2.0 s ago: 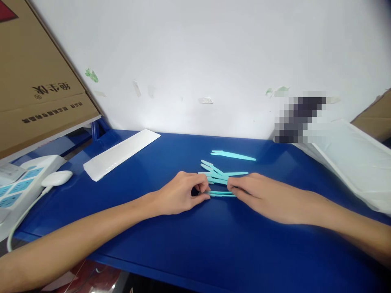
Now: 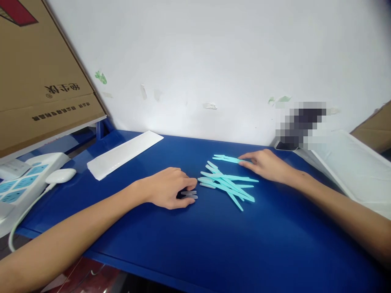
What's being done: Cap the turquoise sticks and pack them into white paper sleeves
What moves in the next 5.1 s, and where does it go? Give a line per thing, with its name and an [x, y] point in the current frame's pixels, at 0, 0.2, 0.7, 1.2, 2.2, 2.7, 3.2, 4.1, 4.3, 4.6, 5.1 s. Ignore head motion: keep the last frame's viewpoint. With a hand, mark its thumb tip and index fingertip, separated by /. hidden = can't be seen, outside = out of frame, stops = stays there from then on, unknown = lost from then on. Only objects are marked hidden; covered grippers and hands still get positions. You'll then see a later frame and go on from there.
pair of turquoise sticks: [234, 160] [235, 163] [236, 151] [237, 153] [226, 177] [227, 177] [227, 176] [230, 174] [236, 177] [234, 196] [221, 204]
clear plastic cap: [191, 197] [191, 196] [193, 190] [194, 193] [193, 194] [193, 194] [205, 220] [213, 216] [212, 211] [209, 203] [208, 205]
clear plastic cap: [190, 193] [190, 193] [188, 193] [187, 192] [188, 185] [198, 187] [209, 207] [214, 212] [212, 208] [209, 200] [208, 201]
left hand: [195, 203]/[186, 196] [193, 200]/[186, 196] [195, 192]/[186, 192] [196, 196]/[198, 189] [187, 191]/[193, 185] [191, 187]/[198, 188] [203, 220]/[210, 209] [213, 220]/[215, 215] [212, 214]/[212, 210] [209, 205]/[209, 204] [209, 207]/[209, 206]
right hand: [240, 163]/[238, 161] [241, 163]/[242, 165] [246, 156]/[242, 155] [234, 172]/[236, 162] [231, 180]/[236, 194] [231, 180]/[234, 192] [231, 179]/[238, 192] [232, 177]/[238, 190] [241, 184]/[239, 190] [242, 203]/[234, 205] [238, 211]/[223, 210]

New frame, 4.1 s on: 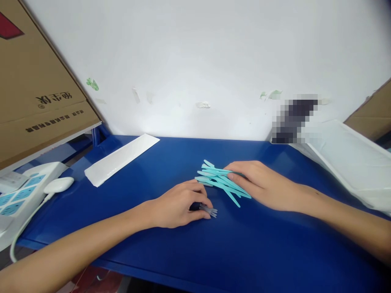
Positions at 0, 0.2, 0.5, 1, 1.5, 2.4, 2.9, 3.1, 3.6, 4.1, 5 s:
white padded sleeve: [122, 160] [122, 160] [122, 160] [122, 160] [122, 160] [143, 152] [128, 130] [131, 134] [146, 148] [161, 153] [167, 155]
bunch of turquoise sticks: [222, 181] [222, 181] [222, 181] [222, 181] [222, 181] [209, 176] [240, 138] [231, 145] [224, 148] [200, 176] [205, 167]
pair of turquoise sticks: [224, 172] [230, 175] [229, 193] [218, 201] [214, 196] hidden hidden hidden hidden hidden hidden
clear plastic cap: [211, 214] [210, 210] [207, 202] [206, 203] hidden hidden hidden hidden hidden hidden hidden
clear plastic cap: [211, 210] [210, 207] [207, 198] [206, 199] hidden hidden hidden hidden hidden hidden hidden
left hand: [211, 218]/[213, 213] [209, 212]/[210, 209] [207, 204]/[207, 203] [207, 205]/[207, 204] [207, 198]/[209, 193] [160, 156]/[155, 136] [120, 119]/[144, 120] [121, 121]/[145, 124] [136, 131]/[153, 133] [150, 143]/[164, 141] [156, 147]/[170, 143]
right hand: [227, 174]/[233, 187] [236, 181]/[234, 187] [238, 200]/[230, 202] [236, 208]/[221, 207] [228, 201]/[222, 202] [221, 183]/[219, 178] [218, 146]/[225, 149] [216, 146]/[228, 158] [211, 154]/[223, 164] [208, 174]/[216, 180] [204, 172]/[204, 167]

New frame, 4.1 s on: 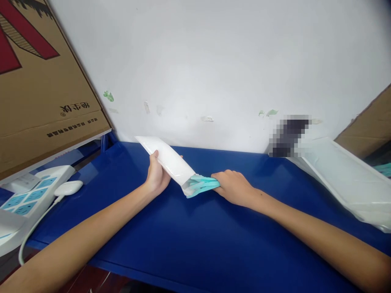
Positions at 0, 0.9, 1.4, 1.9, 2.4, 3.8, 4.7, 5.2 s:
white padded sleeve: [169, 161] [175, 163] [207, 160] [324, 174] [364, 173] hidden hidden hidden
white padded sleeve: hidden hidden hidden hidden hidden [312, 203] [221, 191] [207, 173]
bunch of turquoise sticks: [205, 184] [211, 176] [251, 146] outside hidden hidden hidden hidden
left hand: [159, 151]/[171, 149] [165, 155]/[177, 152] [194, 164]/[211, 162] [255, 168]/[294, 172] [274, 149]/[320, 189] [176, 165]/[177, 166] [190, 175]/[194, 165] [198, 181]/[197, 160]
right hand: [212, 183]/[219, 189] [208, 181]/[208, 176] [228, 151]/[222, 136] [357, 153]/[299, 118] [358, 140]/[327, 140] [272, 175]/[277, 181] [223, 180]/[222, 174] [234, 154]/[242, 164]

